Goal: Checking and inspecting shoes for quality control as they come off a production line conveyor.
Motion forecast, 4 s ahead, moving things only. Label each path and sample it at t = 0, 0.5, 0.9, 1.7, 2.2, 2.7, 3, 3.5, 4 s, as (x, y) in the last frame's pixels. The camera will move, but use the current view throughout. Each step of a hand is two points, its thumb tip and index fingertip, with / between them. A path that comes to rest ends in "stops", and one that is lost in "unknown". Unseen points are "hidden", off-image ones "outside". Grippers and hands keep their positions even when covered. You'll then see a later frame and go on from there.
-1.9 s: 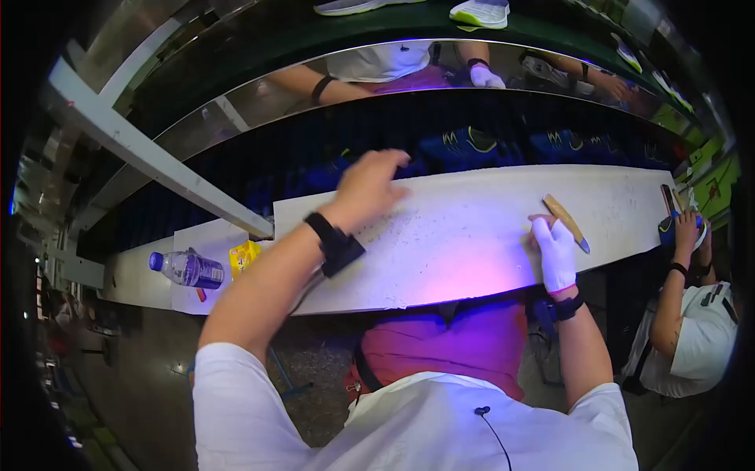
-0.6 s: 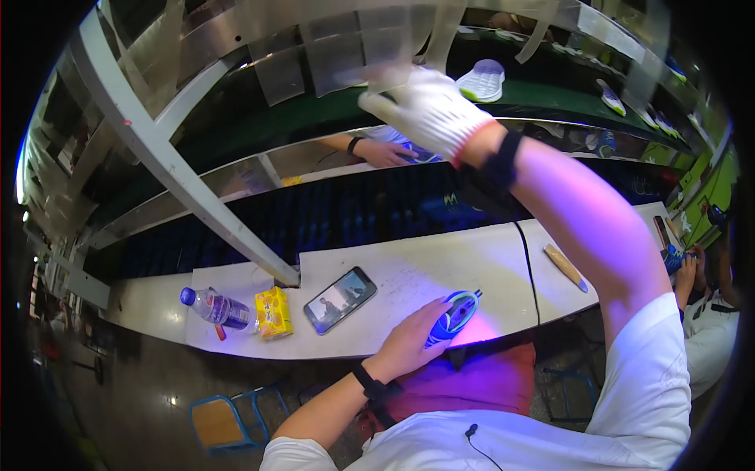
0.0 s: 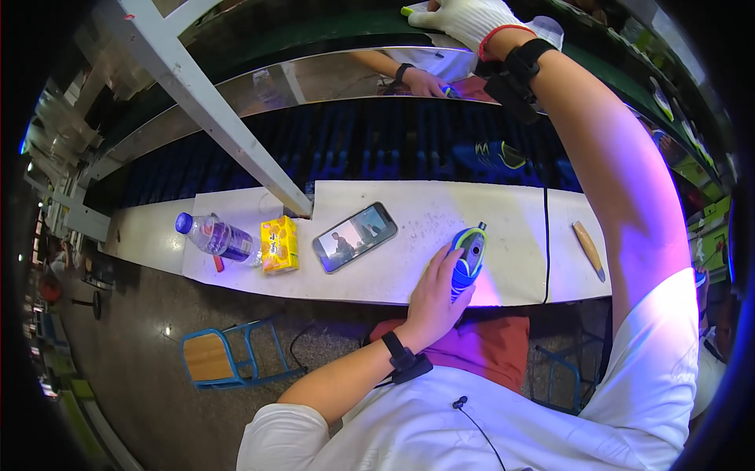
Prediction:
blue shoe upper: (467, 260) (458, 262) (458, 277) (521, 275) (528, 283) (515, 293) (507, 298) (491, 291) (459, 293)
white and green sole: (416, 12) (606, 75) (658, 265) (577, 278) (546, 309) (528, 325) (521, 330) (506, 322) (467, 325)
left hand: (471, 291)/(460, 251) (457, 278)/(437, 241) (447, 300)/(437, 257) (512, 286)/(504, 251) (485, 309)/(489, 293) (499, 338)/(478, 320) (490, 341)/(471, 326) (476, 316)/(474, 296) (454, 351)/(447, 302)
right hand: (420, 21)/(442, 19) (632, 56)/(632, 56) (687, 224)/(680, 211) (597, 283)/(590, 275) (537, 313)/(537, 308) (516, 332)/(523, 324) (503, 340)/(521, 330) (479, 336)/(502, 313) (468, 334)/(485, 316)

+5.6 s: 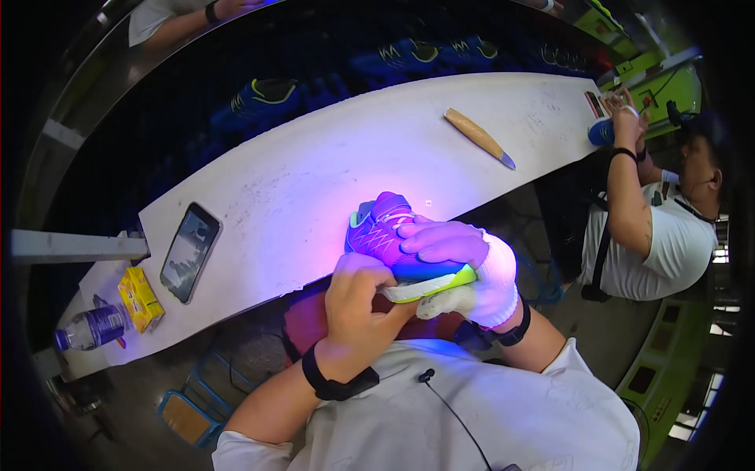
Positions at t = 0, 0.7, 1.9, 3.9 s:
blue shoe upper: (389, 239) (439, 198) (359, 181) hidden
white and green sole: (427, 285) (441, 234) hidden hidden
blue shoe upper: (260, 100) (260, 100) (260, 100) (239, 99)
left hand: (403, 289)/(382, 277) (400, 264)/(393, 228) (350, 203)/(326, 166) (250, 106)/(232, 66)
right hand: (411, 318)/(419, 255) (455, 242)/(460, 220) (333, 115)/(324, 125) unknown

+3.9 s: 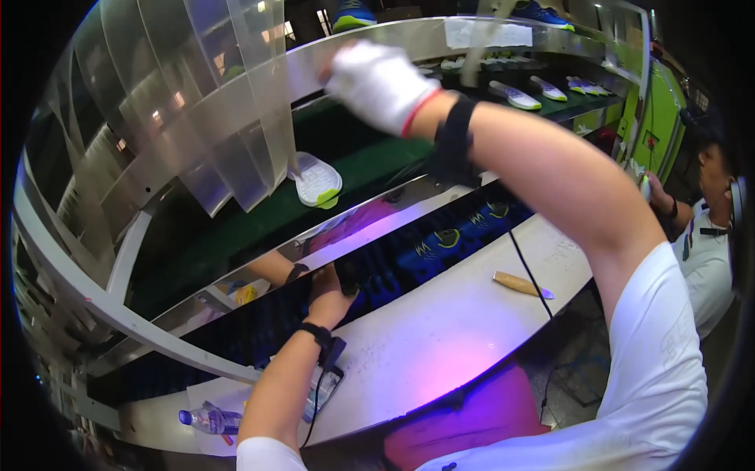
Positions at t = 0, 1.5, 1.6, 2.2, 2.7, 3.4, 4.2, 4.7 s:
blue shoe upper: (344, 283) (432, 346) (431, 347) (451, 365) (447, 381) (426, 389) (401, 402) (458, 369)
white and green sole: (316, 180) (494, 340) (494, 339) (464, 387) (460, 414) (420, 424) (414, 426) (473, 392)
left hand: (354, 288)/(336, 258) (441, 391)/(448, 371) (438, 383)/(436, 360) (448, 402)/(438, 390) (449, 424)/(424, 420) (428, 437)/(408, 407) (412, 435)/(379, 391) (449, 413)/(450, 377)
right hand: (337, 86)/(335, 80) (514, 335)/(509, 329) (514, 334)/(510, 327) (470, 392)/(475, 380) (460, 425)/(478, 408) (436, 423)/(439, 401) (419, 425)/(429, 410) (470, 410)/(485, 366)

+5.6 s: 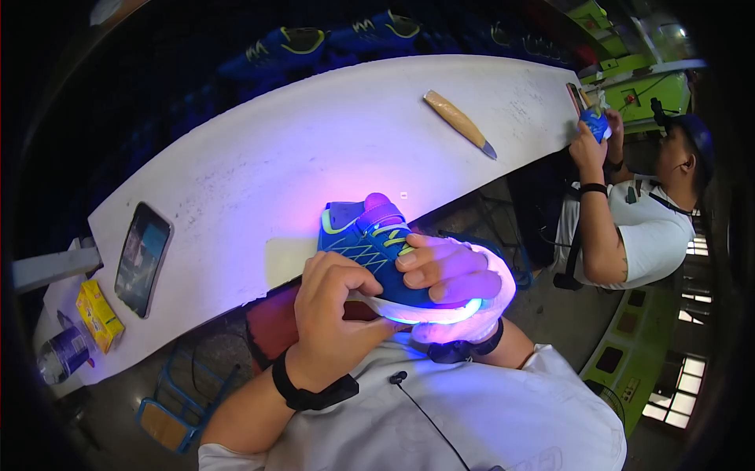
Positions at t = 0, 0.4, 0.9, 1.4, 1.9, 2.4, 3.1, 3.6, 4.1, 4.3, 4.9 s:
blue shoe upper: (377, 250) (404, 219) (312, 210) (272, 203) (368, 204) (327, 263) hidden hidden hidden hidden hidden
white and green sole: (425, 312) (423, 251) (375, 183) (383, 184) (390, 184) (351, 314) hidden hidden hidden hidden hidden
blue shoe upper: (283, 47) (283, 47) (283, 47) (283, 47) (283, 47) (283, 47) (283, 47) (283, 47) (248, 46) (300, 117) (298, 218)
white and green sole: hidden hidden hidden hidden hidden hidden hidden hidden hidden outside (435, 202)
left hand: (394, 307)/(373, 290) (380, 267)/(379, 233) (341, 263)/(308, 168) (302, 225)/(267, 188) (359, 253)/(317, 182) (333, 345)/(334, 266) (325, 327)/(245, 255) (253, 245)/(210, 191) (248, 69)/(236, 36) (301, 153)/(260, 124) (338, 306)/(342, 274)
right hand: (409, 343)/(431, 293) (439, 254)/(438, 214) (346, 254)/(328, 143) (271, 107)/(260, 127) (437, 120)/(351, 138) (363, 318)/(365, 213) unknown

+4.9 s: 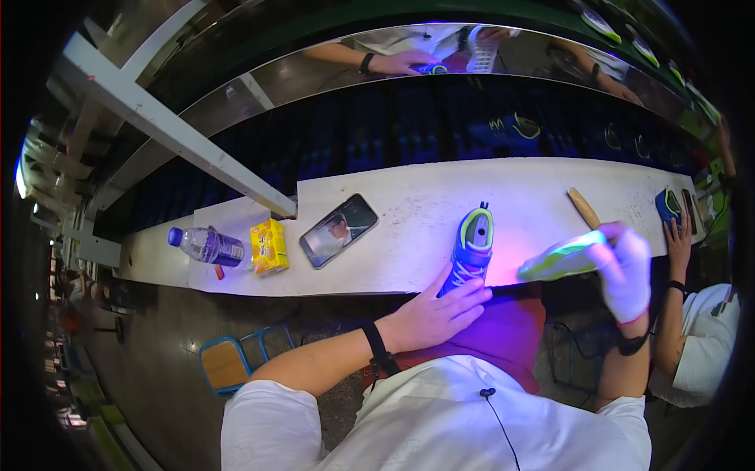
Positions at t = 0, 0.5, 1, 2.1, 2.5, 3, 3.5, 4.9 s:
blue shoe upper: (472, 247) (496, 230) (511, 259) (474, 281) (454, 288) (423, 286) (443, 291) (428, 243)
white and green sole: (560, 258) (559, 260) (521, 295) (474, 321) (446, 325) (421, 315) (442, 323) (488, 252)
left hand: (469, 325)/(485, 299) (489, 280)/(506, 255) (498, 289)/(499, 275) (465, 303)/(463, 285) (461, 355)/(458, 297) (420, 325)/(418, 270) (438, 326)/(436, 269) (467, 280)/(471, 214)
right hand: (591, 245)/(594, 234) (584, 259)/(578, 253) (535, 297)/(541, 288) (465, 326)/(495, 306) (459, 330)/(478, 310) (433, 318)/(455, 293) (453, 313)/(479, 291) (528, 248)/(518, 235)

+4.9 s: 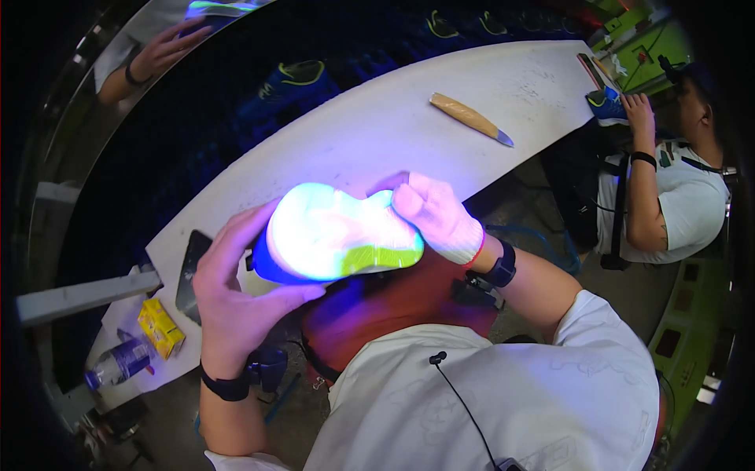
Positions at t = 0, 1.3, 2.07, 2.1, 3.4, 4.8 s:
blue shoe upper: (269, 259) (380, 236) (299, 265) (299, 263) hidden hidden
white and green sole: (342, 233) (397, 208) (325, 290) (328, 290) hidden hidden
blue shoe upper: (289, 85) (289, 85) (289, 85) (289, 85) (284, 91) (355, 234)
white and green sole: hidden hidden outside outside outside (402, 284)
left hand: (329, 284)/(293, 206) (383, 271)/(347, 192) (305, 305)/(263, 276) (310, 309)/(258, 273) (277, 129)/(253, 101) (373, 272)/(355, 266)
right hand: (392, 205)/(379, 186) (417, 161)/(341, 172) (357, 263)/(323, 219) (361, 257)/(324, 220) outside (424, 286)/(428, 258)

